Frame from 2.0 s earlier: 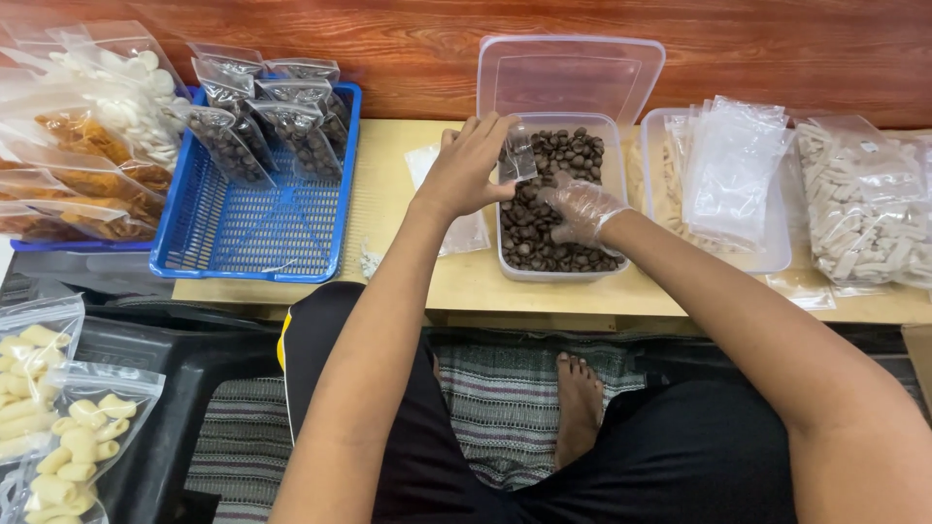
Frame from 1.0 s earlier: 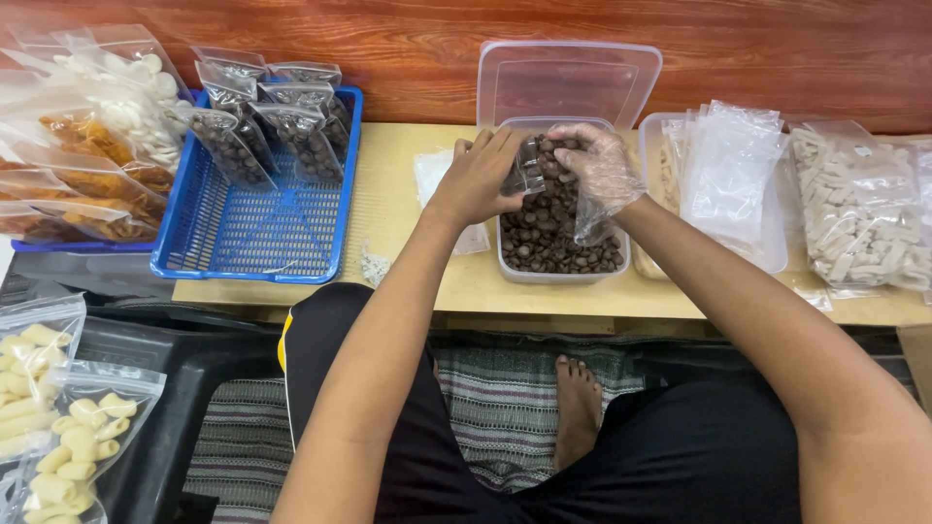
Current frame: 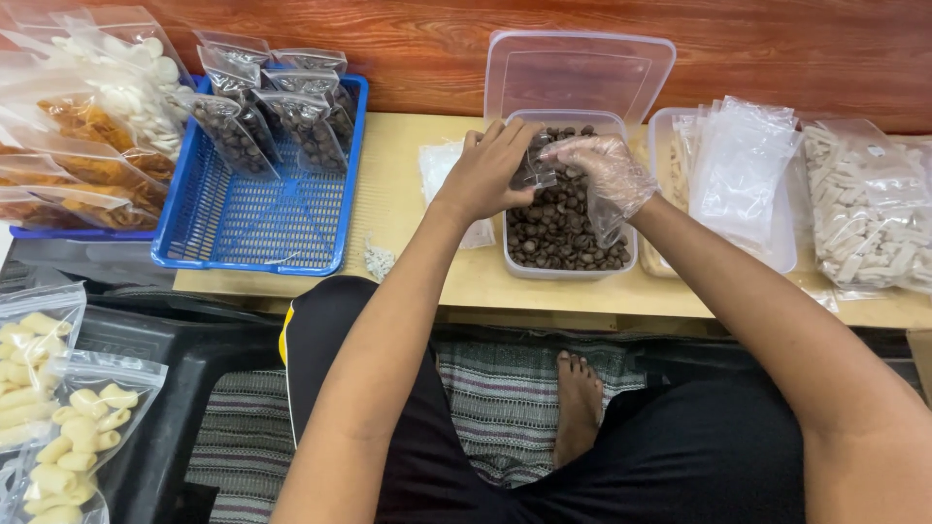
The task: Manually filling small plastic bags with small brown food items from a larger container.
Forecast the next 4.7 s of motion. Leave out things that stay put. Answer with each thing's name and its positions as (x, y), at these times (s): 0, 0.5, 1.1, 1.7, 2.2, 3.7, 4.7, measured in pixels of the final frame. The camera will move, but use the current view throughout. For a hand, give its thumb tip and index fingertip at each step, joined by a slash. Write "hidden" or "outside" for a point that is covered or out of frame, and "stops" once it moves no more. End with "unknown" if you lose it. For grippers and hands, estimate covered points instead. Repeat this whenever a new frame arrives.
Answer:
small clear zip bag: (534, 164) (525, 154) (528, 157) (530, 155) (527, 146) (543, 158) (539, 158)
left hand: (528, 193)/(539, 131) (521, 182)/(523, 122) (531, 180)/(524, 122) (531, 181)/(531, 126) (525, 171)/(532, 131) (544, 176)/(558, 142) (538, 158)/(543, 148)
right hand: (559, 151)/(550, 152) (543, 273)/(521, 206) (560, 246)/(530, 209) (535, 248)/(533, 197) (550, 247)/(533, 215) (563, 168)/(553, 162) (554, 156)/(554, 160)

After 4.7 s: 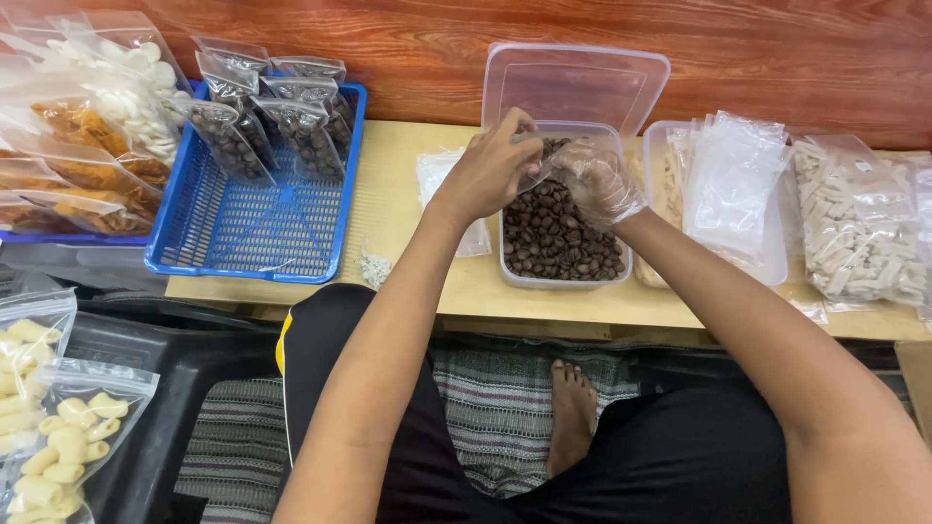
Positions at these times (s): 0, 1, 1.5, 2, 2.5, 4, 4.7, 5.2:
small clear zip bag: (536, 164) (520, 161) (529, 160) (527, 163) (533, 172) (540, 178) (489, 142) (449, 120)
handful of brown snack pieces: hidden hidden hidden (554, 201) (578, 157) (553, 155) hidden hidden
left hand: (535, 164)/(540, 155) (534, 188)/(524, 134) (528, 189)/(522, 135) (533, 191)/(526, 139) (529, 204)/(530, 145) (538, 204)/(541, 140) (492, 167)/(473, 115) (441, 158)/(425, 105)
right hand: (550, 163)/(551, 166) (561, 286)/(540, 211) (560, 255)/(552, 205) (563, 229)/(553, 199) (558, 177)/(559, 145) (565, 173)/(559, 155) (542, 169)/(533, 163) (450, 174)/(440, 160)

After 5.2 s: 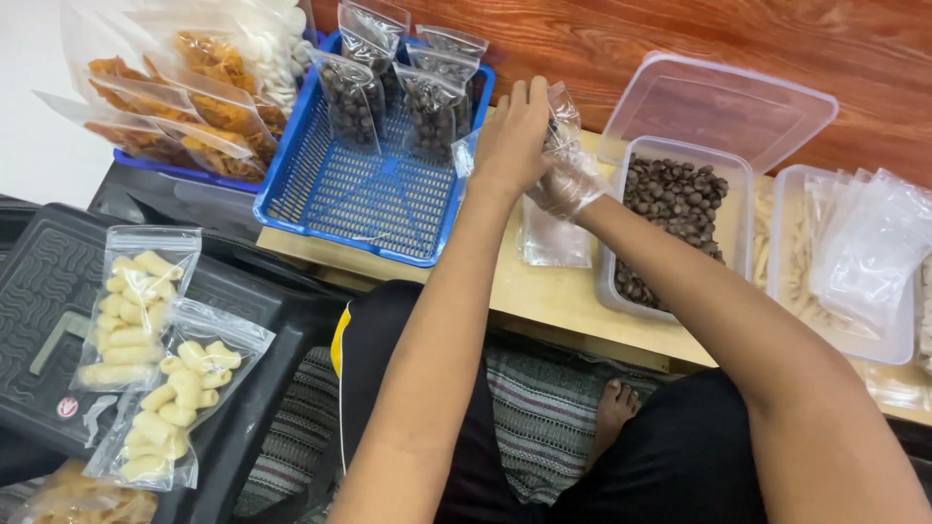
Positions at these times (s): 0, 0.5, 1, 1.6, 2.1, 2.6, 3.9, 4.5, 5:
small clear zip bag: (559, 122) (553, 117) (560, 117) (608, 163) (629, 184) (630, 184) (631, 193) (629, 193) (617, 186)
handful of brown snack pieces: hidden hidden hidden hidden hidden (624, 229) (650, 181) hidden hidden
left hand: (537, 159)/(539, 102) (527, 143)/(539, 89) (548, 154)/(544, 86) (601, 188)/(604, 149) (630, 215)/(636, 170) (627, 213)/(632, 167) (622, 220)/(644, 162) (624, 225)/(644, 163) (609, 214)/(619, 158)
right hand: (536, 175)/(530, 159) (525, 170)/(514, 152) (548, 165)/(534, 144) (620, 222)/(630, 197) (626, 266)/(616, 224) (620, 250)/(615, 222) (650, 193)/(659, 165) (642, 203)/(646, 184) (598, 297)/(604, 219)

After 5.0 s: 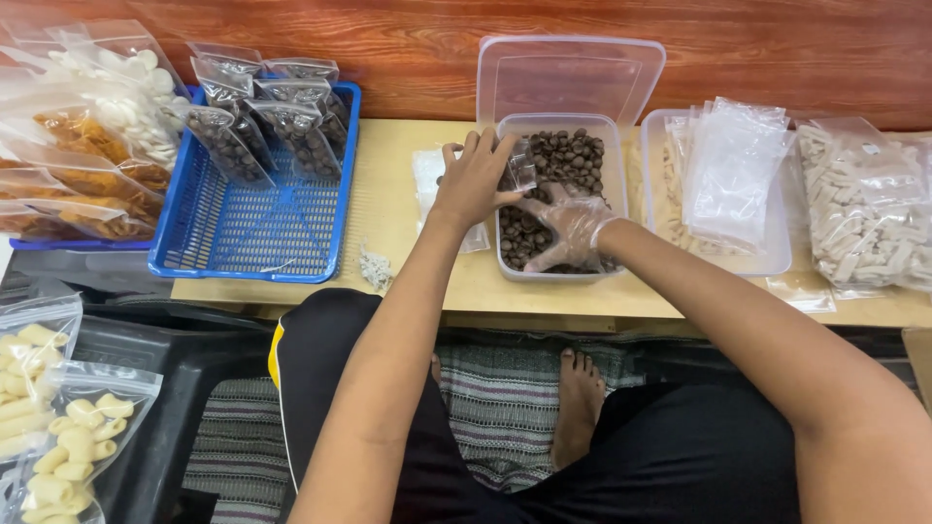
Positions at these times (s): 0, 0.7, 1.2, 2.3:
handful of brown snack pieces: hidden hidden (541, 221) (558, 161)
right hand: (519, 277)/(517, 202) (539, 256)/(528, 213) (547, 251)/(532, 217) (535, 185)/(543, 153)

